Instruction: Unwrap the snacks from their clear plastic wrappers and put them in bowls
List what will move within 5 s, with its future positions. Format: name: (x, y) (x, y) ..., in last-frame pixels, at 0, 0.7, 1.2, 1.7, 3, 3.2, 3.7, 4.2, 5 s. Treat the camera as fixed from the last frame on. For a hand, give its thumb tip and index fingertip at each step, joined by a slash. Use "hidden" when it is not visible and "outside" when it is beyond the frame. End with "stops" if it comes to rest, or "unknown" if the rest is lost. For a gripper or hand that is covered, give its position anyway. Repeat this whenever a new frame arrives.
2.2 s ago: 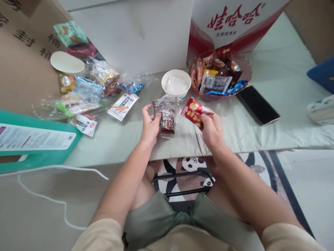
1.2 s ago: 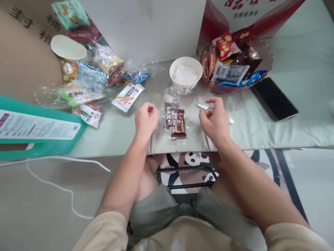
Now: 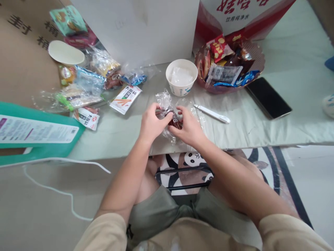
brown cocoa snack packet: (174, 119) (179, 111) (206, 104) (253, 43) (249, 54) stops
clear plastic wrapper: (167, 115) (167, 117) (172, 115) (178, 114) (159, 122) (161, 119) (162, 133) (180, 127) (170, 132)
left hand: (167, 113)/(161, 111) (168, 116)/(164, 114) (160, 109)/(155, 107) (167, 106)/(163, 105) (127, 106)/(129, 102) (172, 151)/(176, 139) (148, 140)/(144, 140) (148, 139)/(148, 144) (146, 125)/(139, 116)
right hand: (169, 127)/(175, 108) (174, 117)/(177, 108) (199, 108)/(202, 102) (248, 47)/(255, 45) (181, 144)/(173, 129) (180, 142)/(174, 128) (185, 151)/(179, 147) (217, 113)/(221, 116) (200, 132)/(204, 112)

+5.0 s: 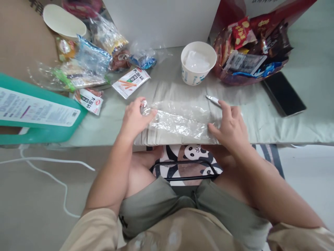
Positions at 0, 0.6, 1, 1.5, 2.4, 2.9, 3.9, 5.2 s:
clear plastic wrapper: (178, 121) (168, 124) (179, 115) (188, 108) (179, 125) (185, 116) (189, 99) (195, 64)
left hand: (154, 112)/(147, 102) (156, 120)/(149, 96) (183, 119)/(184, 114) (182, 111)/(182, 101) (176, 112)/(173, 105) (180, 114)/(176, 97) (165, 99)/(165, 96) (192, 74)/(195, 72)
right hand: (211, 123)/(218, 102) (176, 116)/(178, 115) (191, 109)/(197, 111) (196, 105)/(196, 103) (199, 123)/(192, 125) (195, 109)/(203, 94) (195, 110)/(200, 104) (210, 94)/(209, 92)

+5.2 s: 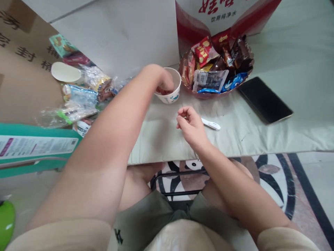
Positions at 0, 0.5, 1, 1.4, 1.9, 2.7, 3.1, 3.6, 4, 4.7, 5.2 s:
white printed snack packet: hidden (119, 107) (107, 122) hidden hidden hidden hidden hidden hidden hidden hidden
yellow snack packet: hidden hidden (119, 118) (146, 123) (157, 124) (161, 127) (156, 125) (154, 120) (147, 121) (158, 134) (158, 132)
clear plastic wrapper: hidden (120, 105) (121, 118) (146, 122) (158, 120) (162, 124) (156, 120) (155, 116) (150, 123) (156, 131) (157, 129)
white utility knife: (210, 124) (210, 124) (210, 124) (197, 122) (177, 148) (180, 134) (186, 127) (171, 137) (187, 116) (209, 115) (209, 115)
left hand: (168, 96)/(170, 94) (124, 114)/(115, 101) (114, 130)/(123, 120) (143, 125)/(153, 123) (160, 133)/(159, 119) (170, 141)/(160, 116) (162, 131)/(161, 121) (158, 130)/(157, 122) (150, 125)/(141, 112) (144, 123)/(143, 124) (145, 127)/(141, 121)
right hand: (177, 117)/(178, 114) (169, 125)/(170, 121) (171, 126)/(171, 123) (196, 124)/(198, 120) (161, 147)/(165, 145) (165, 136)/(164, 125) (176, 127)/(177, 130) (163, 127)/(169, 146) (187, 125)/(188, 125) (181, 136)/(180, 136) (178, 129)/(180, 126)

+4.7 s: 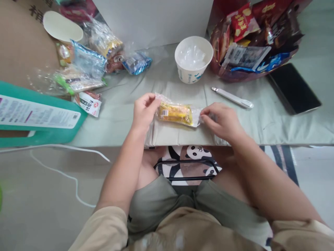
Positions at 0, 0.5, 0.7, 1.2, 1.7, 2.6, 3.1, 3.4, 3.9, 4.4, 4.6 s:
white printed snack packet: hidden hidden hidden hidden hidden (180, 119) (185, 111) (242, 83) (242, 53) (252, 57) (252, 57)
yellow snack packet: (176, 113) (175, 111) (175, 111) (184, 112) (186, 110) (187, 105) (188, 104) (246, 54) (258, 26) (278, 4) (259, 34)
clear plastic wrapper: (175, 109) (175, 107) (177, 105) (180, 101) (171, 102) (169, 117) (169, 115) (180, 107) (183, 109) (182, 113) (184, 114)
left hand: (161, 100)/(159, 101) (161, 104)/(157, 97) (154, 98)/(151, 99) (156, 96)/(152, 99) (145, 86)/(144, 92) (163, 107)/(158, 112) (160, 106)/(155, 110) (156, 101)/(155, 104) (160, 99)/(158, 103) (162, 98)/(159, 102) (160, 98)/(159, 100)
right hand: (202, 116)/(200, 117) (200, 109)/(201, 106) (208, 98)/(207, 103) (212, 100)/(214, 88) (195, 115)/(191, 109) (191, 130)/(184, 131) (188, 116)/(181, 95) (226, 92)/(241, 56) (239, 61)/(243, 24) (247, 30)/(264, 2) (260, 16)/(253, 15)

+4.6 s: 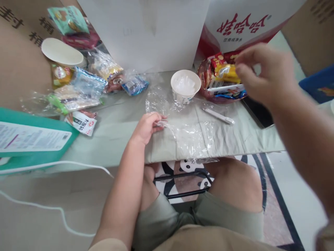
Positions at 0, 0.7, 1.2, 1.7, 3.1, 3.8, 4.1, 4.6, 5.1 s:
clear plastic wrapper: (183, 131) (178, 133) (183, 125) (174, 126) (180, 157) (177, 140) (186, 126) (187, 135) (186, 124)
left hand: (161, 118)/(160, 120) (151, 144)/(160, 130) (147, 121)/(151, 128) (142, 118)/(143, 125) (175, 135)/(177, 132) (163, 120)/(168, 117) (178, 130)/(175, 128) (174, 130)/(173, 129) (164, 123)/(164, 118)
right hand: (232, 68)/(227, 65) (198, 157)/(193, 153) (220, 119)/(216, 123) (204, 116)/(206, 113) (189, 142)/(190, 124) (186, 131)/(190, 116) (197, 123)/(199, 115) (200, 127)/(195, 124) (193, 128)/(201, 120)

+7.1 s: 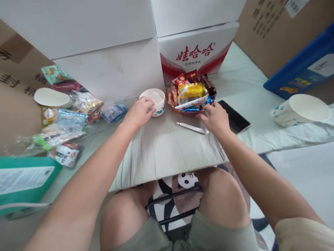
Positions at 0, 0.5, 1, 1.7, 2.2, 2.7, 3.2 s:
small red snack packet: (180, 82) (235, 77) (258, 71) hidden hidden hidden hidden
brown cocoa snack packet: (208, 84) (274, 83) (295, 84) hidden hidden hidden hidden
white printed snack packet: (192, 102) (255, 104) (270, 93) (244, 61) hidden hidden hidden
yellow snack packet: (192, 91) (257, 90) (276, 80) (248, 51) hidden hidden hidden
clear plastic wrapper: (153, 98) (236, 35) (246, 54) (237, 36) hidden hidden hidden
white paper bowl: (154, 102) (233, 51) (240, 62) (235, 42) hidden hidden hidden
red translucent snack bowl: (191, 97) (258, 93) (277, 81) (238, 58) (216, 54) (216, 54) hidden
left hand: (153, 110)/(156, 108) (225, 56)/(230, 56) (223, 70)/(231, 66) (206, 100)/(205, 92) (205, 101)/(205, 93) (108, 137)/(112, 131) (88, 141)/(93, 146)
right hand: (198, 116)/(200, 113) (257, 120)/(258, 122) (264, 111)/(265, 113) (241, 75)/(248, 73) (223, 76)/(228, 63) (121, 114)/(122, 113) (74, 101)/(73, 96)

